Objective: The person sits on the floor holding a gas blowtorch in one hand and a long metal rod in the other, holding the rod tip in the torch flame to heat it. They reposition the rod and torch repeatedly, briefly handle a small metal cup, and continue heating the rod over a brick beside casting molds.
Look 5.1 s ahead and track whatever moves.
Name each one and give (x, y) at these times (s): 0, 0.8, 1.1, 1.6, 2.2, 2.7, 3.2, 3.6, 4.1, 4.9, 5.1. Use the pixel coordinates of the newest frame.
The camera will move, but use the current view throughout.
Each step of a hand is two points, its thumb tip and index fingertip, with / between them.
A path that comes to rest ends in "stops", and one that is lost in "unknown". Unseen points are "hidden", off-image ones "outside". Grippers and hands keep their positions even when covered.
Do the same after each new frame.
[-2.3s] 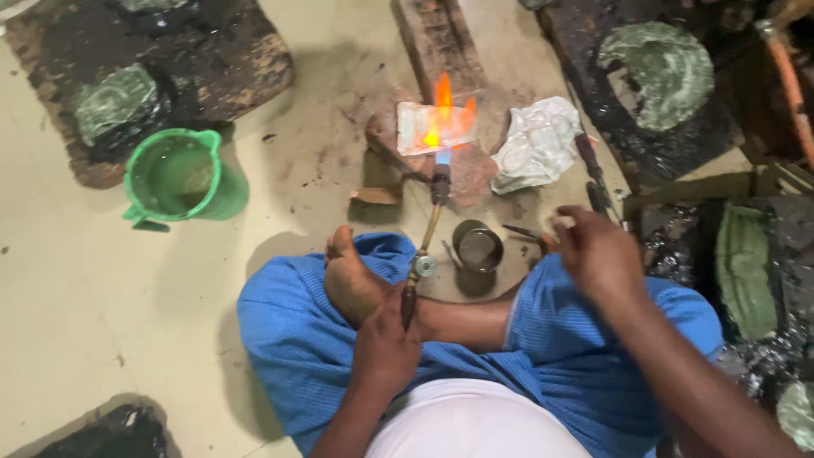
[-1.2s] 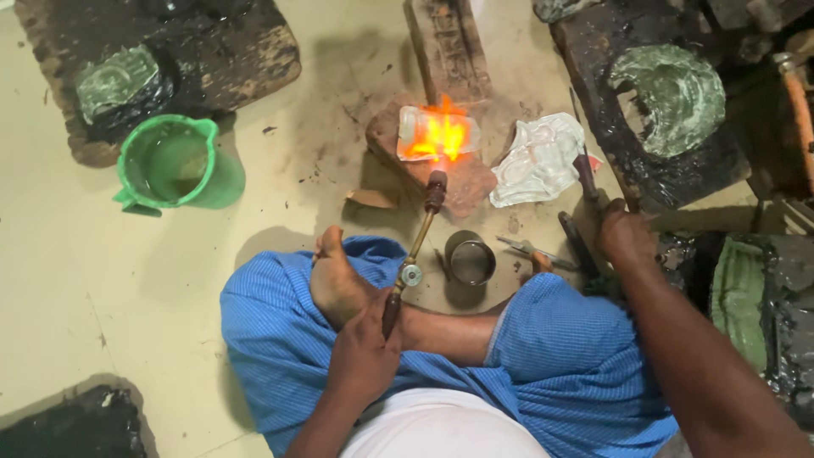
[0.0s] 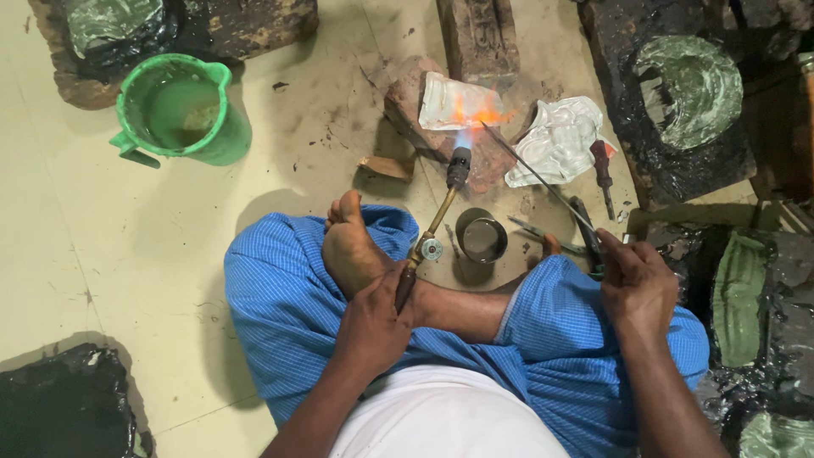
long thin metal rod: (543, 182) (539, 185) (538, 187) (537, 193) (536, 184) (536, 184) (534, 184) (534, 184) (533, 184) (336, 164) (322, 135)
right hand: (609, 255)/(603, 233) (607, 257)/(602, 237) (613, 262)/(604, 241) (612, 264)/(602, 241) (611, 256)/(601, 237) (607, 255)/(600, 234) (603, 256)/(597, 235) (602, 256)/(598, 235) (601, 255)/(599, 236) (428, 285)/(432, 255) (431, 259)/(426, 242)

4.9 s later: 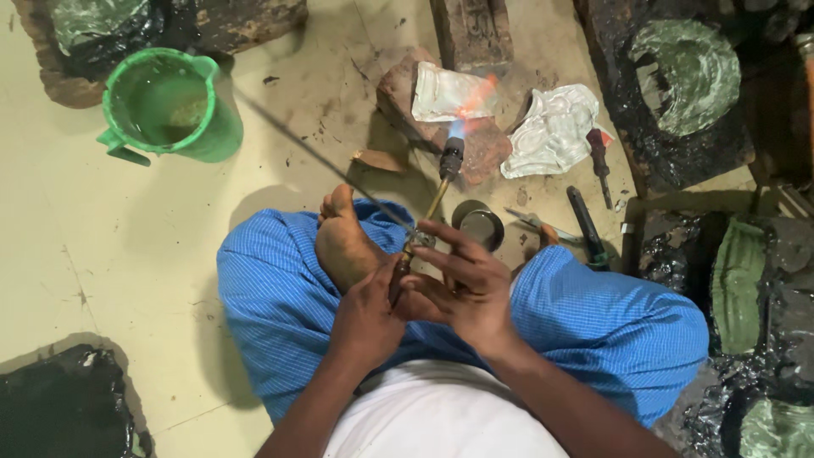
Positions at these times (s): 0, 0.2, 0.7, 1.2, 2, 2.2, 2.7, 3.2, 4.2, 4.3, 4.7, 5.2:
long thin metal rod: (323, 160) (309, 132) (303, 144) (302, 156) (291, 158) (415, 153) (547, 165) (524, 156) (530, 158) stops
right hand: (416, 277)/(419, 247) (419, 251)/(413, 235) (418, 254)/(414, 236) (422, 255)/(416, 237) (423, 259)/(416, 242) (463, 243)/(450, 233) (636, 237)/(628, 222) (617, 222)/(597, 200) (618, 222)/(603, 202) stops

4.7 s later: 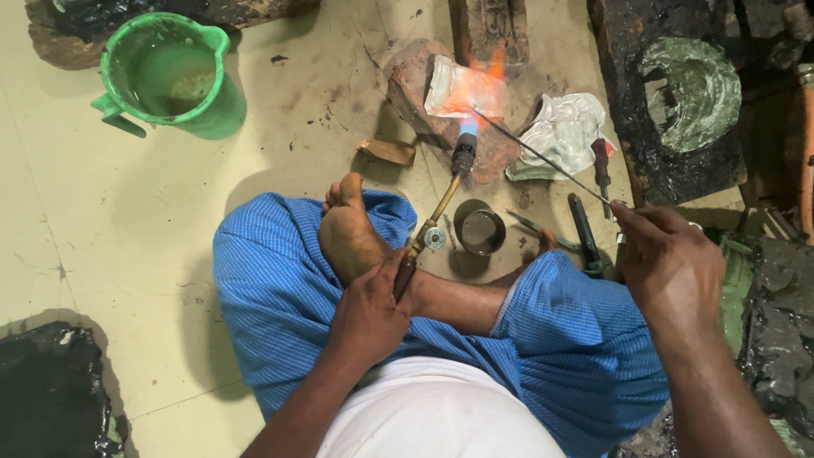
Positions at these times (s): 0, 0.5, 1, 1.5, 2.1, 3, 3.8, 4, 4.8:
long thin metal rod: (543, 158) (543, 158) (587, 143) (550, 167) stops
right hand: (631, 230)/(615, 206) (630, 229)/(615, 208) (662, 224)/(659, 214) (632, 238)/(625, 225) (620, 229)/(612, 218) (624, 234)/(613, 222) stops

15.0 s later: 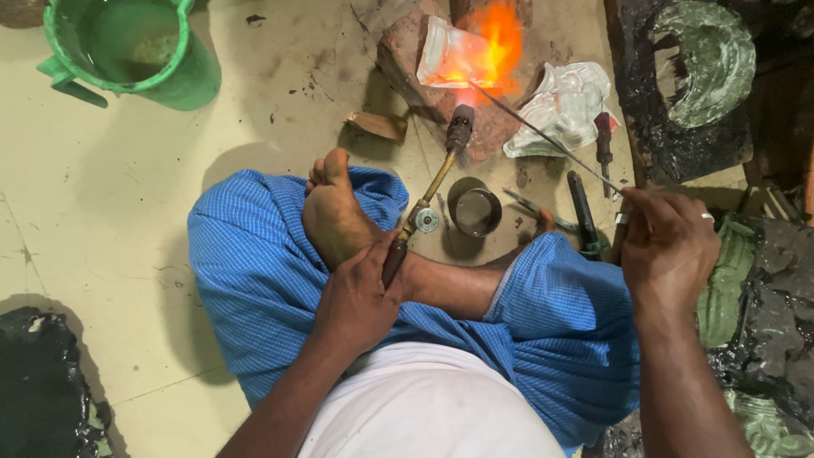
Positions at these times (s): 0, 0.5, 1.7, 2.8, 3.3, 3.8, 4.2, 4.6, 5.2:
right hand: (641, 206)/(629, 198) (644, 208)/(633, 199) (626, 216)/(620, 203) (630, 218)/(625, 211) (633, 215)/(627, 209) (638, 212)/(629, 207) (642, 214)/(633, 207) (645, 217)/(635, 206) (643, 208)/(634, 201)

